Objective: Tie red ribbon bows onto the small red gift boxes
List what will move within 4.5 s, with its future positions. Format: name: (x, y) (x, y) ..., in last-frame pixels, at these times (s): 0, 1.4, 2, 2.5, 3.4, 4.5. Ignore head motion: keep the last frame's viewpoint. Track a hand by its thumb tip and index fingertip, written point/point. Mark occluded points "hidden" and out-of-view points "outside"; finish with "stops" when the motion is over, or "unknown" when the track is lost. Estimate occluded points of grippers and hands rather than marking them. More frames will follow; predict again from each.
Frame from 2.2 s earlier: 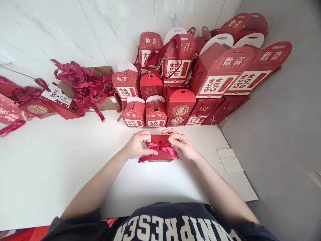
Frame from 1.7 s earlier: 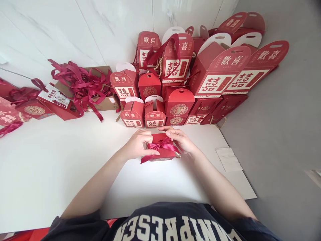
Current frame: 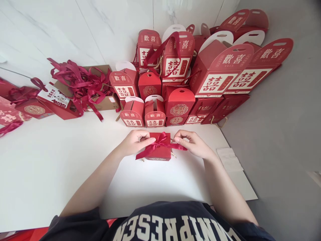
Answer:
left hand: (156, 140)/(146, 145) (149, 142)/(156, 135) (154, 143)/(158, 142) (155, 138)/(149, 144) (158, 146)/(147, 143) (157, 146)/(147, 145)
right hand: (174, 140)/(177, 145) (165, 143)/(168, 147) (166, 141)/(174, 150) (166, 141)/(176, 151) (167, 131)/(164, 134) (166, 141)/(171, 148)

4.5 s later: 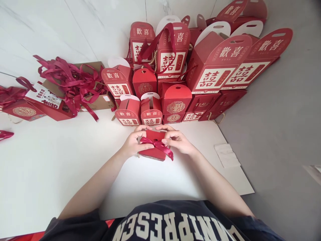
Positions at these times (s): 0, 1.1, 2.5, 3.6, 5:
small red gift box with ribbon bow: (154, 145) (155, 145) (155, 146) (151, 152) (152, 152)
left hand: (154, 146)/(143, 145) (148, 138)/(142, 145) (149, 140)/(137, 148) (153, 149)/(138, 148) (151, 173)/(146, 132)
right hand: (162, 140)/(168, 147) (169, 140)/(176, 150) (135, 176)/(138, 168) (163, 140)/(163, 143) (165, 137)/(163, 138)

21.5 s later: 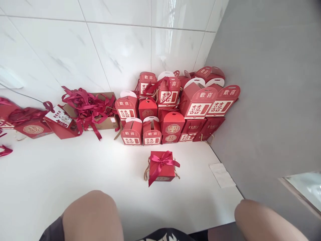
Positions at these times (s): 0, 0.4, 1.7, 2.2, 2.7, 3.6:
small red gift box with ribbon bow: (162, 166) (162, 166) (154, 164) (156, 165) stops

